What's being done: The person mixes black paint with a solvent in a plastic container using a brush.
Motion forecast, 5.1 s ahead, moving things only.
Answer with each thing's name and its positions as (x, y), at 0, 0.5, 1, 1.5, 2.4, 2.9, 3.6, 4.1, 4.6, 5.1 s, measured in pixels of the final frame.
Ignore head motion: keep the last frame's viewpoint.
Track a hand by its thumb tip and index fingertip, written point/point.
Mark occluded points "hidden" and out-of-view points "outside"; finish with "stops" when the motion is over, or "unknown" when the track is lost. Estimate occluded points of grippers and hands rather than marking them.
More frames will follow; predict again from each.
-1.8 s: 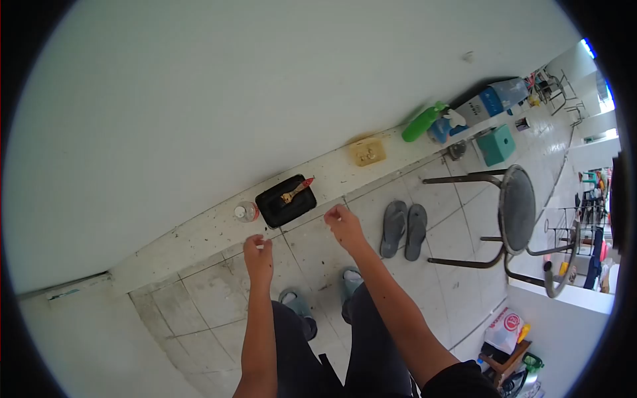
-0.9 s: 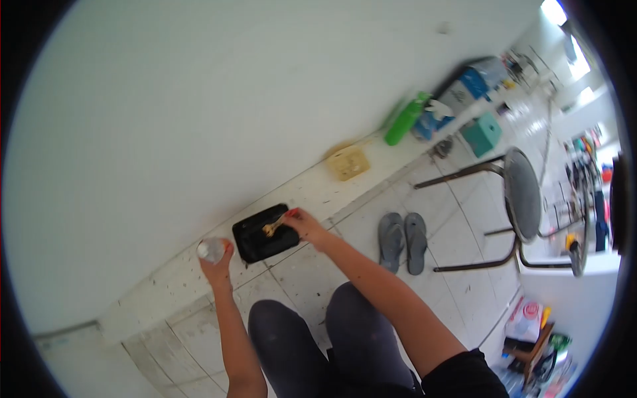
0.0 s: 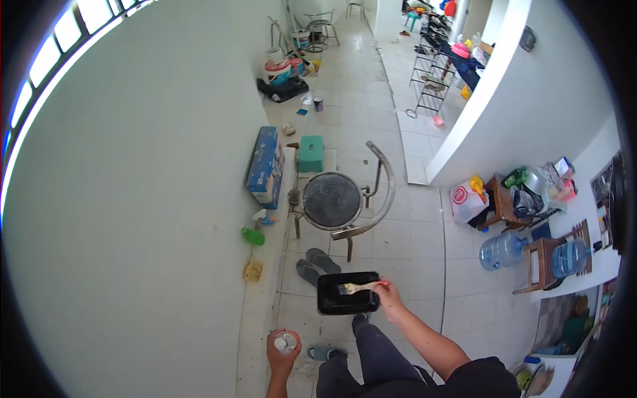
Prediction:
black plastic container: (348, 294) (446, 227) (430, 161) (358, 150) (329, 187) stops
paintbrush with red-tipped handle: (361, 288) (455, 224) (438, 158) (365, 145) (338, 177) stops
clear solvent bottle with red label: (285, 342) (366, 258) (350, 189) (331, 200) (336, 194) stops
left hand: (299, 344)/(279, 331) (382, 262)/(356, 251) (360, 184)/(339, 191) (338, 197)/(324, 202) (352, 208)/(337, 229) (378, 137)/(367, 138) (332, 99)/(327, 97) (331, 104)/(326, 106) (347, 114)/(344, 118) (347, 104)/(344, 107)
right hand: (371, 287)/(372, 288) (465, 226)/(468, 229) (448, 161)/(449, 160) (371, 142)/(376, 142) (356, 165)/(354, 171) (398, 116)/(398, 117) (378, 86)/(379, 88) (336, 85)/(330, 83) (321, 100)/(311, 99) (329, 99)/(318, 95)

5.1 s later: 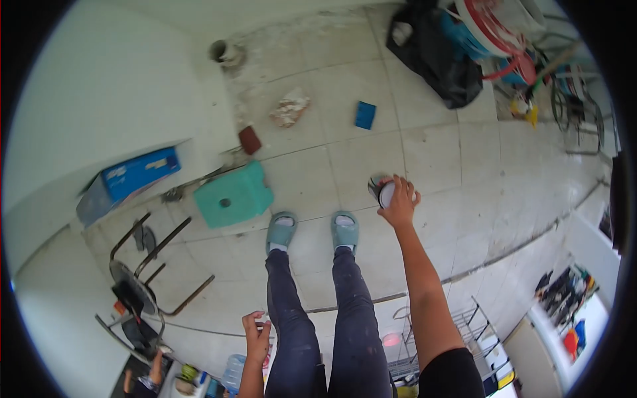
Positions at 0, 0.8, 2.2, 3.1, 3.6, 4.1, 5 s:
black plastic container: (128, 296) (128, 296) (128, 296) (134, 298) (133, 294) (135, 295) (193, 235)
clear solvent bottle with red label: (118, 309) (118, 309) (118, 309) (118, 309) (118, 309) (131, 298) (187, 252)
small can of black paint: (383, 191) (276, 304) (244, 267) (302, 260) (293, 261) stops
round paint can lid: (388, 195) (285, 309) hidden hidden hidden hidden (284, 271)
left hand: (268, 323)/(262, 314) (149, 356)/(141, 350) (155, 357)/(150, 352) (146, 306)/(142, 318) (147, 299)/(139, 315) (149, 297)/(142, 316) (197, 255)/(183, 247)
right hand: (382, 212)/(396, 177) (272, 320)/(289, 303) (249, 274)/(272, 258) (306, 246)/(328, 239) (261, 196)/(272, 186) (123, 326)/(114, 326) (195, 254)/(189, 256)

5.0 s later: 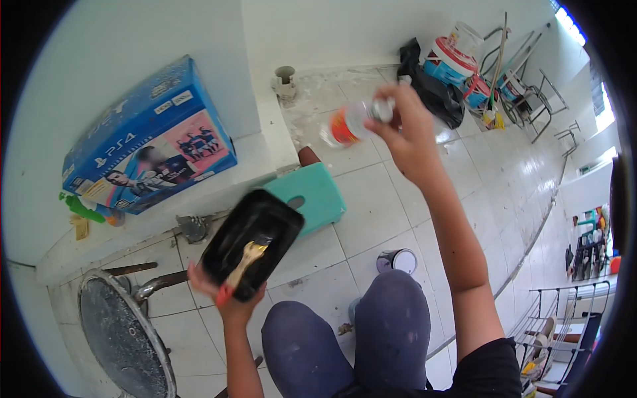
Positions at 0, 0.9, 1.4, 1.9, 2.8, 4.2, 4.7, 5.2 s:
black plastic container: (251, 245) (313, 218) (321, 224) (312, 225) stops
paintbrush with red-tipped handle: (242, 268) (242, 268) (310, 240) (350, 198) (329, 198) stops
clear solvent bottle with red label: (353, 122) (385, 214) stops
small can of black paint: (396, 263) (396, 263) (396, 263) (396, 263) (399, 260) (376, 256) stops
round paint can lid: (404, 262) (404, 262) (404, 262) (404, 262) (400, 262) (383, 258) (403, 258) (401, 263)
left hand: (253, 282)/(229, 267) (308, 248)/(273, 218) (316, 255)/(278, 226) (308, 250)/(269, 224) (331, 283)/(336, 281) (391, 267)/(365, 257) (386, 271)/(362, 255) (386, 277)/(358, 262)
right hand: (371, 123)/(380, 100) (357, 226)/(351, 213) (309, 251)/(304, 249) (368, 188)/(364, 182) (392, 277)/(409, 241) (388, 246)/(384, 243) (414, 255)/(413, 255) (415, 261)/(414, 261)

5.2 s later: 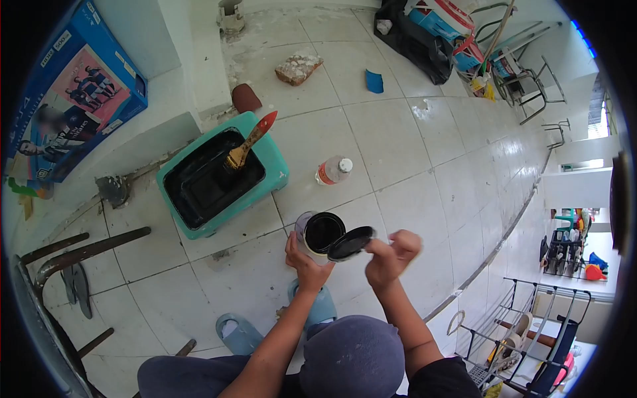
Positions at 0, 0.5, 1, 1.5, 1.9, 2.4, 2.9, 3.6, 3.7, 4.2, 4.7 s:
paintbrush with red-tipped handle: (248, 144) (248, 144) (248, 144) (248, 144) (248, 144) (248, 144) (248, 144) (239, 141) (244, 135) (335, 131) (246, 161)
small can of black paint: (320, 233) (320, 233) (321, 233) (321, 233) (313, 238) (309, 238) (232, 232) (141, 186) (144, 185) (153, 184) (154, 192)
round paint can lid: (350, 244) (359, 219) (353, 187) (351, 201) stops
left hand: (334, 255)/(295, 234) (342, 255)/(297, 243) (338, 248)/(294, 236) (340, 240)/(297, 235) (326, 248)/(291, 234) (327, 248)/(286, 223) (259, 268)/(214, 197) (153, 227)/(123, 157) (155, 226)/(126, 157) (165, 228)/(135, 154) (173, 241)/(137, 159)
right hand: (370, 244)/(368, 247) (378, 220)/(372, 220) (367, 195)/(359, 190) (355, 224)/(352, 221) (336, 238)/(331, 234) (334, 242)/(328, 238) (355, 184)/(338, 183) (241, 125)/(247, 131) (253, 114)/(257, 126) (376, 113)/(360, 118) (265, 143)/(281, 128)

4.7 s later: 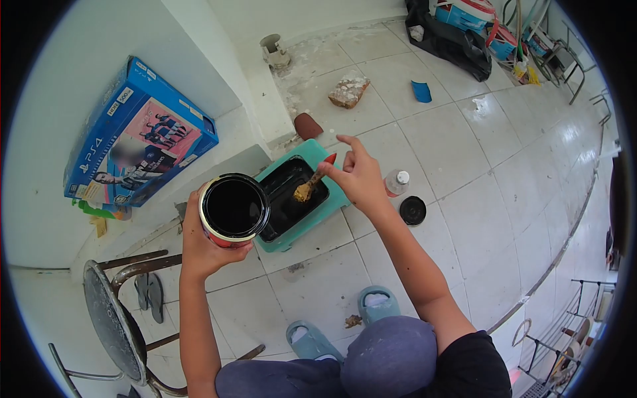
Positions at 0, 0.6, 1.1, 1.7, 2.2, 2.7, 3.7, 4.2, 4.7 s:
paintbrush with red-tipped handle: (312, 182) (313, 182) (313, 182) (313, 182) (313, 182) (307, 182) (299, 156) (306, 149) (307, 146)
small can of black paint: (234, 210) (247, 210) (237, 214) (236, 220) (238, 217) (242, 218) (249, 209) (243, 206) (238, 206)
left hand: (250, 248)/(218, 186) (262, 249)/(230, 185) (256, 253)/(220, 189) (251, 261)/(214, 193) (247, 249)/(215, 196) (248, 249)/(219, 195) (249, 239)/(231, 183) (249, 236)/(225, 182) (247, 236)/(218, 181)
right hand: (325, 166)/(337, 151) (303, 221)/(304, 219) (398, 181)/(392, 176) (502, 228)/(520, 175) (435, 158)/(437, 151) (307, 162)/(317, 159) (311, 136)/(308, 137) (337, 118)/(328, 122) (354, 110)/(341, 119)

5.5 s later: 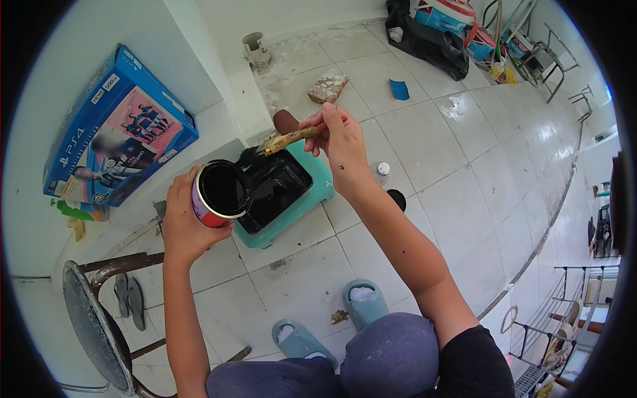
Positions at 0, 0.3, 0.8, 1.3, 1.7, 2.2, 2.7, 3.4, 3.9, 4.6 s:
paintbrush with red-tipped handle: (289, 140) (288, 143) (286, 150) (290, 152) (284, 152) (286, 155) (295, 157) (301, 170) stops
small can of black paint: (221, 193) (222, 193) (222, 192) (224, 191) (221, 189) (220, 186) (198, 182) (180, 193) (211, 235) (312, 283)
round paint can lid: (397, 200) (397, 200) (397, 200) (397, 200) (397, 200) (397, 200) (397, 200) (397, 200) (397, 200) (383, 206)
left hand: (227, 226)/(200, 166) (227, 226)/(202, 168) (224, 225)/(201, 167) (225, 222)/(202, 166) (223, 218)/(200, 163) (224, 216)/(199, 162) (214, 207)/(175, 167) (210, 218)/(161, 178) (229, 277)/(183, 218) (317, 301)/(305, 260)
right hand: (329, 102)/(312, 122) (324, 104)/(310, 124) (317, 104)/(305, 128) (313, 98)/(304, 128) (302, 95)/(298, 122) (300, 102)/(298, 127) (315, 121)/(311, 133) (356, 148)/(356, 136) (393, 224)/(423, 202) (368, 221)/(399, 191)

